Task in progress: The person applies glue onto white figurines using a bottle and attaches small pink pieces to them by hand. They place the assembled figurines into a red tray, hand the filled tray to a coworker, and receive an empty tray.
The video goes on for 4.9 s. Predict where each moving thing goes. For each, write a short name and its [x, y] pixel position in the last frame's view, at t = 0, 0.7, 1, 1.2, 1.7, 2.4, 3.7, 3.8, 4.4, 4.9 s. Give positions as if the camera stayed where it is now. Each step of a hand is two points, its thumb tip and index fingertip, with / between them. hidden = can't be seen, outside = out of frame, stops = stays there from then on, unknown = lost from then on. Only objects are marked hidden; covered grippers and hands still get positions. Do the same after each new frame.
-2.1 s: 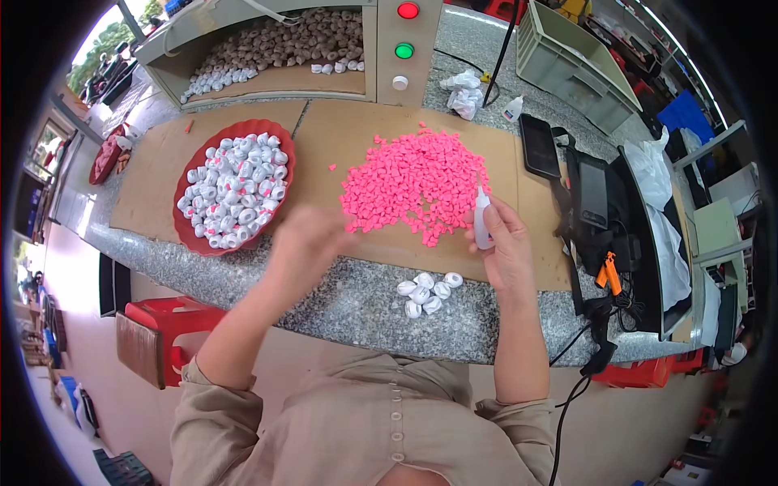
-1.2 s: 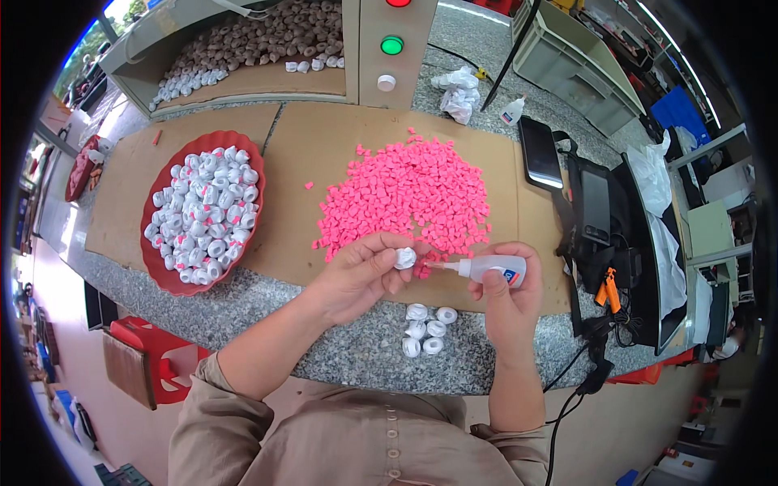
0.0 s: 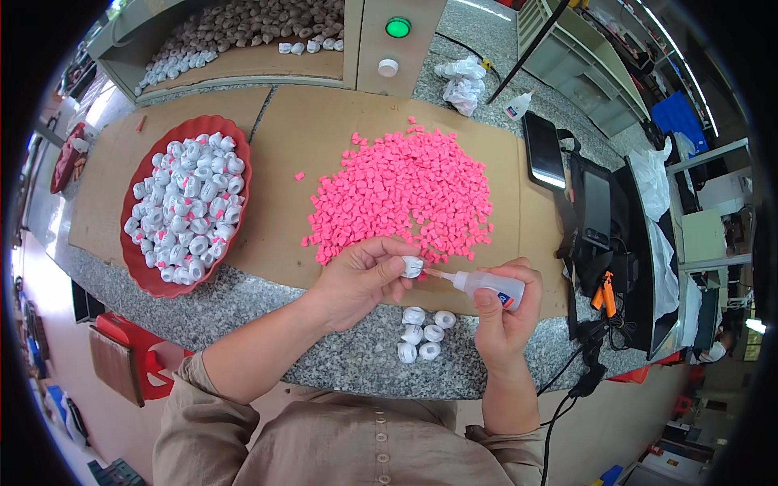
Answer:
small clear glue bottle: [490, 289] [487, 296] [488, 294] [492, 293] [487, 293] [492, 293] [518, 242] [519, 243] [492, 260] [502, 262]
right hand: [476, 288]/[497, 270] [463, 297]/[494, 278] [466, 293]/[497, 276] [474, 291]/[500, 275] [470, 291]/[497, 275] [475, 290]/[499, 274] [523, 244]/[524, 230] [519, 244]/[522, 231] [471, 258]/[477, 247] [470, 257]/[472, 251]

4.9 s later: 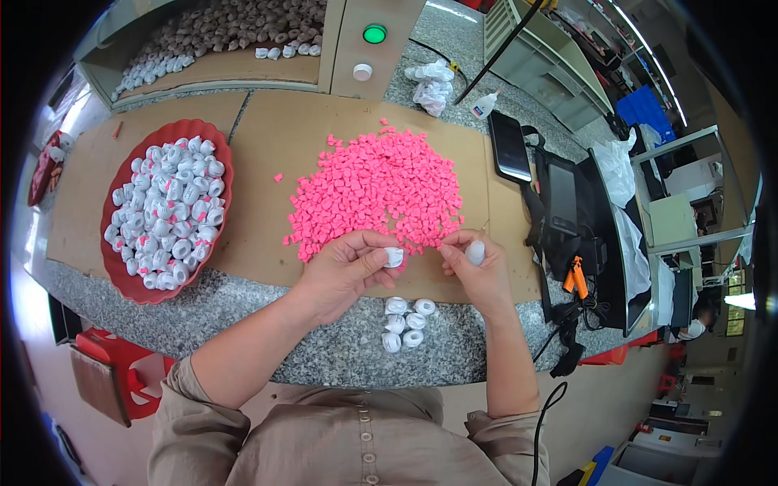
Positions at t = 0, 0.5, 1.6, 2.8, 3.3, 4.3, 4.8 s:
small clear glue bottle: [475, 252] [470, 262] [449, 272] [438, 274] [453, 274] [464, 244] [472, 237]
small white figurine: [396, 306] [396, 306] [396, 306] [396, 306] [396, 306] [396, 306] [390, 282]
left hand: [381, 254]/[394, 244] [384, 254]/[395, 246] [391, 269]/[400, 258] [392, 261]/[400, 255] [408, 266]/[412, 259] [340, 259]/[338, 251] [380, 315]/[396, 300]
right hand: [444, 249]/[446, 243] [454, 260]/[454, 250] [410, 272]/[415, 266] [403, 269]/[404, 265] [417, 270]/[418, 264] [473, 232]/[464, 228] [482, 231]/[476, 222]

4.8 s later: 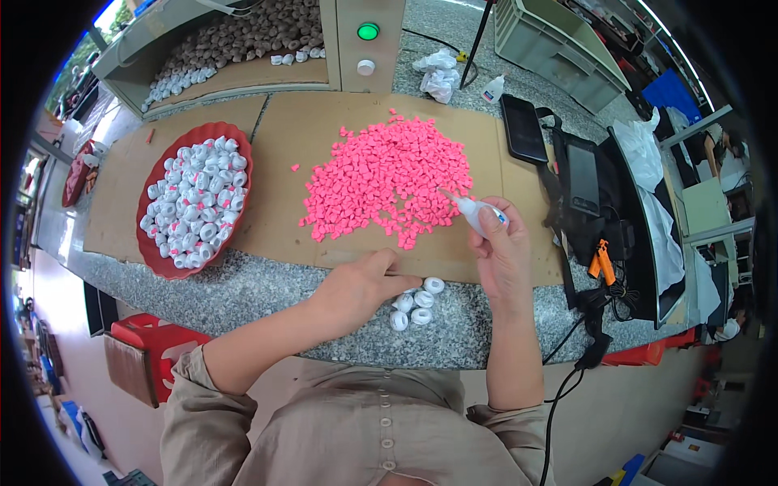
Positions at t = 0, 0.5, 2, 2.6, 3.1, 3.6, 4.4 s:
small clear glue bottle: [480, 215] [488, 225] [476, 243] [469, 250] [475, 250] [473, 249] [483, 218]
small white figurine: [397, 261] [390, 235] [402, 236] [401, 233] [400, 233] [401, 235] [395, 227]
left hand: [392, 294]/[408, 281] [389, 236]/[397, 221] [393, 232]/[407, 227] [392, 232]/[405, 224] [391, 229]/[404, 222] [393, 232]/[404, 226] [385, 224]/[398, 217]
right hand: [488, 208]/[484, 201] [489, 218]/[491, 208] [467, 242]/[482, 229] [454, 250]/[476, 233] [463, 248]/[483, 233] [461, 247]/[480, 233] [481, 219]/[494, 206]

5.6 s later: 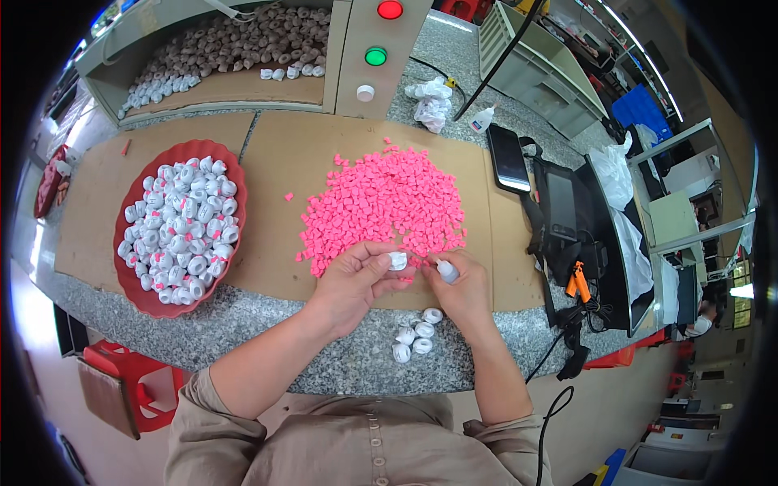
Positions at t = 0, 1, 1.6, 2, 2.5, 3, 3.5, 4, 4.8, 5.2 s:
small clear glue bottle: [446, 271] [450, 278] [447, 278] [448, 282] [447, 279] [446, 282] [439, 274] [449, 276] [475, 262] [466, 255]
small white figurine: [397, 261] [405, 275] [401, 270] [402, 270] [404, 276] [400, 279] [395, 271] [402, 275] [156, 218] hidden
left hand: [385, 254]/[396, 248] [398, 276]/[408, 269] [401, 275]/[409, 265] [398, 272]/[409, 263] [401, 279]/[411, 270] [402, 282]/[406, 275] [400, 275]/[404, 267] [409, 277]/[412, 271] [162, 209]/[159, 201] [383, 275]/[382, 266]
right hand: [428, 268]/[434, 259] [418, 276]/[419, 272] [416, 279]/[414, 267] [415, 279]/[416, 270] [416, 283]/[417, 271] [413, 285]/[415, 273] [411, 277]/[411, 270] [419, 281]/[421, 275] [463, 246]/[459, 248] [476, 245]/[466, 242]

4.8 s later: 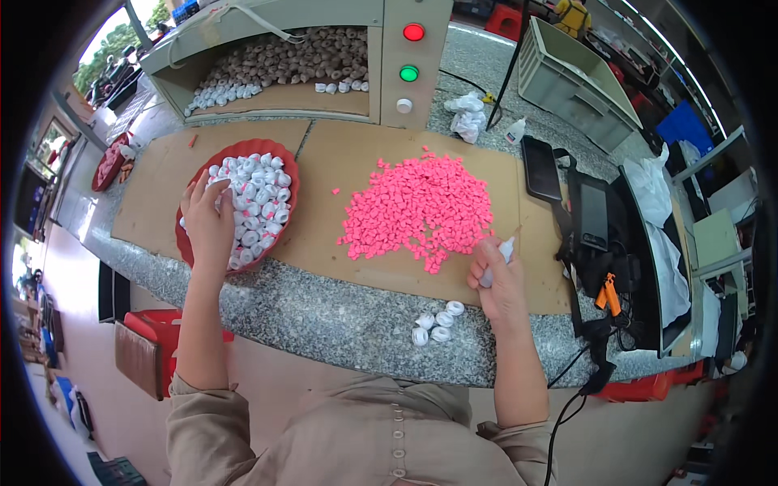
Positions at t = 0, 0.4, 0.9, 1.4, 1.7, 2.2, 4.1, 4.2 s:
small clear glue bottle: [498, 260] [490, 253] [490, 253] [496, 250] [505, 254] [501, 279] [491, 288] [491, 289]
small white figurine: [425, 321] [425, 321] [429, 318] [427, 268] [439, 256] [436, 264] stops
left hand: [230, 188]/[228, 182] [415, 266]/[414, 257] [422, 326]/[425, 311] [424, 268]/[434, 266] [431, 251]/[441, 247] [425, 260]/[438, 254] stops
right hand: [487, 244]/[485, 246] [500, 243]/[492, 242] [495, 245]/[490, 239] [492, 251]/[498, 239] [504, 256]/[508, 243] [498, 280]/[513, 266] [469, 293]/[499, 274] [470, 293]/[499, 274]

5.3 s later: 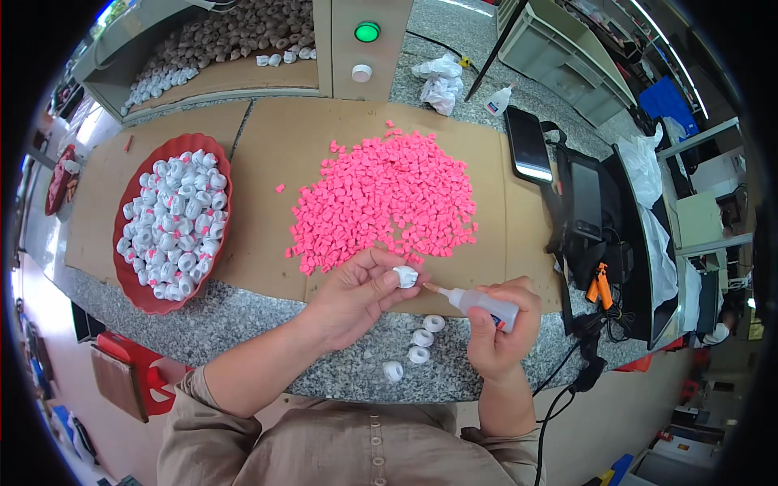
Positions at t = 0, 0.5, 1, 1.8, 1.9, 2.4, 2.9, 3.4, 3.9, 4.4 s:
small clear glue bottle: [484, 307] [516, 255] [468, 266] [474, 264] [482, 258] [463, 283] [458, 282] [449, 284] [445, 282] [460, 281]
small white figurine: [405, 277] [391, 262] [348, 214] [374, 236] [381, 244] [404, 269] stops
left hand: [394, 272]/[403, 264] [377, 259]/[391, 249] [330, 211]/[342, 202] [357, 233]/[369, 222] [366, 243]/[378, 231] [397, 270]/[407, 256] [400, 276]/[409, 261] [401, 274]/[406, 266] [399, 269]/[403, 264] [400, 266]/[402, 259]
right hand: [468, 305]/[494, 288] [522, 260]/[522, 252] [470, 259]/[467, 248] [446, 255]/[446, 247] [450, 252]/[450, 245] [423, 277]/[424, 268] [420, 278]/[423, 268] [413, 277]/[414, 271] [409, 279]/[410, 272] [426, 275]/[427, 267]

